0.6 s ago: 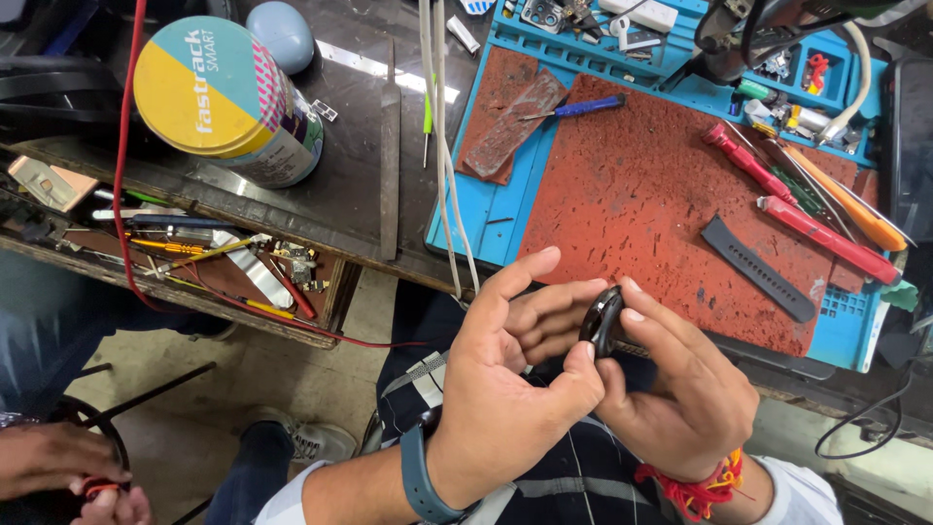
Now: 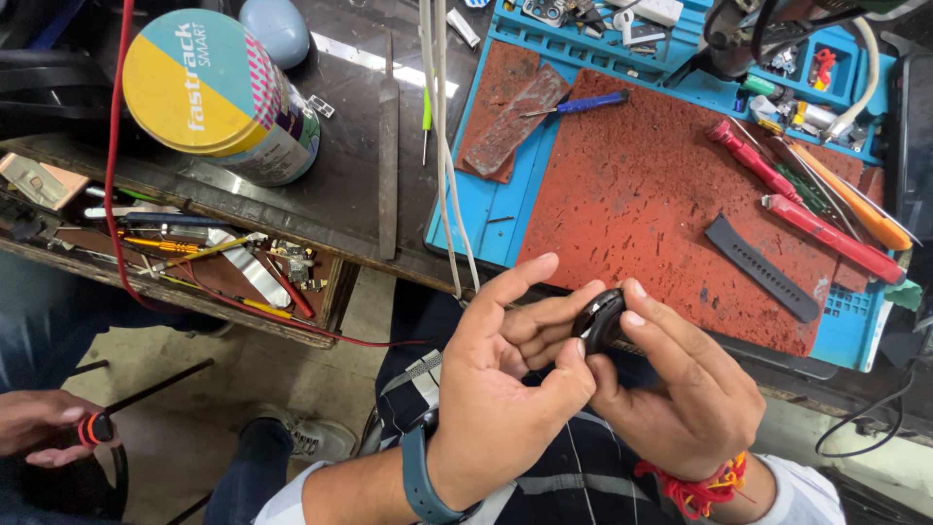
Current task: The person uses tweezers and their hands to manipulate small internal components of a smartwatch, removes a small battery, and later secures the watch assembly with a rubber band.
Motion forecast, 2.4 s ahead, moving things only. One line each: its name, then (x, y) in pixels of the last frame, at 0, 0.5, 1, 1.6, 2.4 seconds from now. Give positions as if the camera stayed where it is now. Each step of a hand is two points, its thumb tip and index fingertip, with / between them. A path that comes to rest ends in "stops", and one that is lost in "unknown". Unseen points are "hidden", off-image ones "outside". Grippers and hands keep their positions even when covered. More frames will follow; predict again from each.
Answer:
black round smartwatch body: (601, 319) (593, 325) (578, 328) (407, 316) (409, 96)
left hand: (580, 352)/(550, 263) (572, 352)/(549, 294) (558, 354)/(530, 309) (393, 331)/(351, 256) (407, 118)/(396, 41)
right hand: (592, 338)/(635, 314) (582, 343)/(631, 322) (568, 347)/(613, 325) (542, 362)/(558, 325) (666, 332)/(678, 311)

